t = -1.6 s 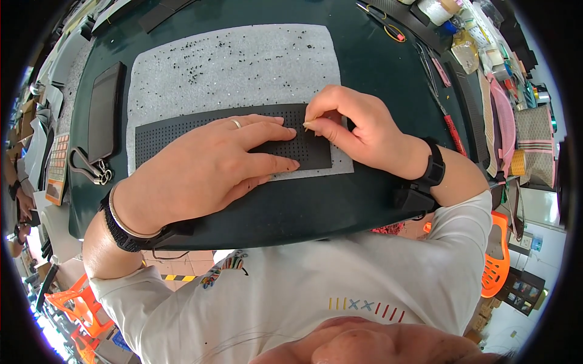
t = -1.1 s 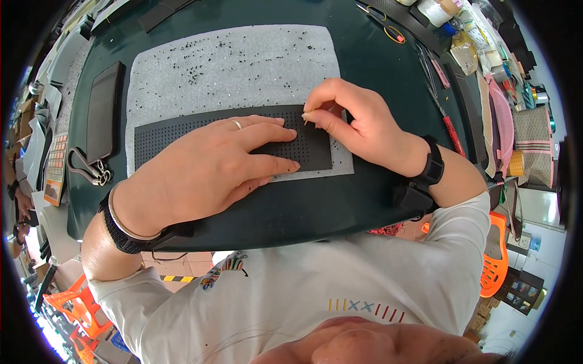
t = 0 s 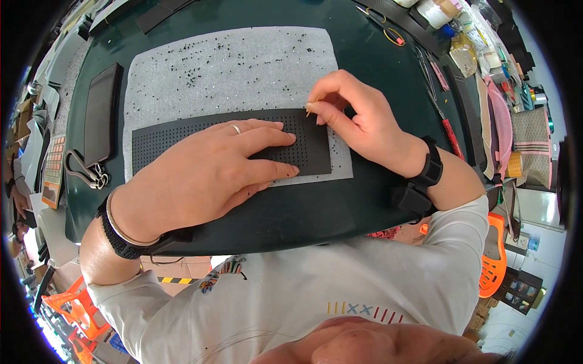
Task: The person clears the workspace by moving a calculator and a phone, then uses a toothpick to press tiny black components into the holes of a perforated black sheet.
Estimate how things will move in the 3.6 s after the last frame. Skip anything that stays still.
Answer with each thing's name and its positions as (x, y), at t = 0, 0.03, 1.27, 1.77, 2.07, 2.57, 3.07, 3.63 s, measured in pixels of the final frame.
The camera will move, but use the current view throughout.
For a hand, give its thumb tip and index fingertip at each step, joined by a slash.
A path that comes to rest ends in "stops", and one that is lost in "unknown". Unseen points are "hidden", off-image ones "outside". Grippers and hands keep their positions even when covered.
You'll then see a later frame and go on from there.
wooden toothpick: (311, 108) (311, 108) (313, 120) (314, 123) (309, 135) (312, 142) (312, 151) (311, 161)
right hand: (314, 107)/(314, 101) (313, 108)/(314, 102) (313, 118)/(314, 110) (313, 124)/(315, 114) (313, 132)/(314, 123) (314, 141)/(314, 135) (315, 150)/(313, 140) (316, 159)/(315, 153)

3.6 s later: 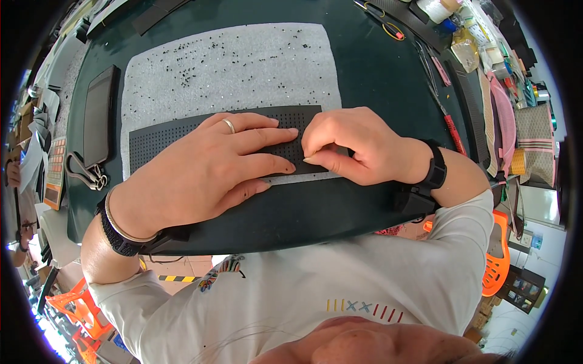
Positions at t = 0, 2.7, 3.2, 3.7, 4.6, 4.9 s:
wooden toothpick: (308, 158) (312, 129) (311, 121) (313, 106) (311, 102) (317, 94)
right hand: (314, 157)/(312, 150) (318, 128)/(318, 121) (316, 118)/(316, 111) (315, 108)/(317, 100) (311, 104)/(313, 97) (311, 99)/(313, 95)

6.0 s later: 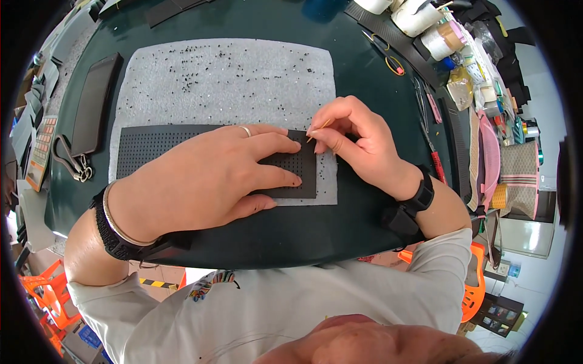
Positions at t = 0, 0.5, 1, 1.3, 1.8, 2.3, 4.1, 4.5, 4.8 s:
wooden toothpick: (317, 131) (313, 140) (312, 141) (317, 138) (311, 149) (310, 158) (312, 167) (310, 177) (311, 176)
right hand: (317, 137)/(317, 128) (316, 143)/(315, 135) (315, 143)/(315, 134) (318, 143)/(319, 134) (314, 149)/(314, 141) (316, 158)/(316, 150) (314, 171)/(315, 164) (314, 178)/(315, 172) (315, 177)/(316, 170)

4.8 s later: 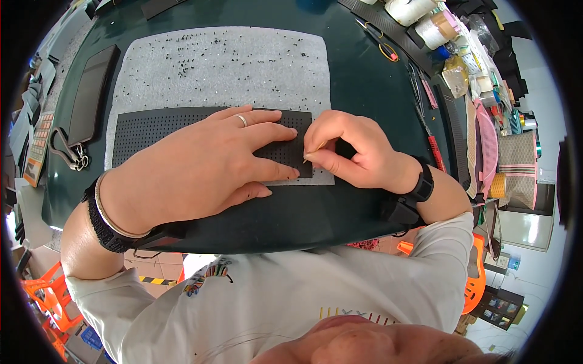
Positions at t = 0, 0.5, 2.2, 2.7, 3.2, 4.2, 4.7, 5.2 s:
wooden toothpick: (307, 157) (304, 164) (307, 162) (308, 152) (310, 144) (315, 129) (310, 127) (312, 118)

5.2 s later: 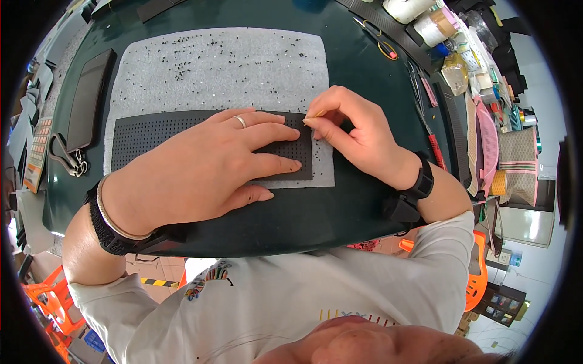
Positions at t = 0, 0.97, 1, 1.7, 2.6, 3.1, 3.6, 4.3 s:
wooden toothpick: (312, 119) (328, 98) (328, 97) (320, 108) (322, 111) (318, 117) (319, 118) (310, 126)
right hand: (315, 122)/(314, 117) (323, 108)/(323, 104) (325, 105)/(325, 100) (318, 112)/(320, 105) (318, 118)/(322, 108) (316, 121)/(320, 112) (315, 126)/(320, 115) (312, 128)/(315, 119)

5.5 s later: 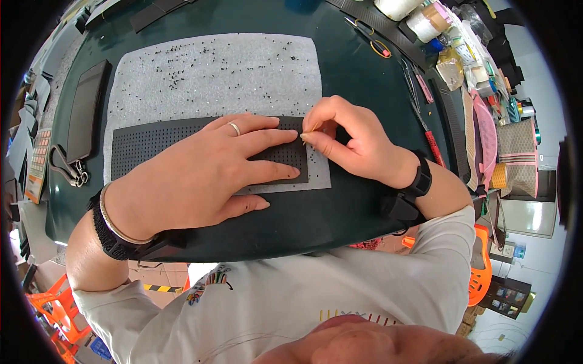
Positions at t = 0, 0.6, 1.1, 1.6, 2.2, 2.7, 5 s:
wooden toothpick: (305, 138) (308, 141) (305, 148) (307, 146) (302, 152) (305, 152) (304, 163)
right hand: (307, 138)/(312, 128) (310, 141)/(314, 131) (308, 147)/(312, 138) (310, 145)/(314, 136) (306, 151)/(311, 142) (308, 152)/(313, 143) (308, 165)/(310, 157)

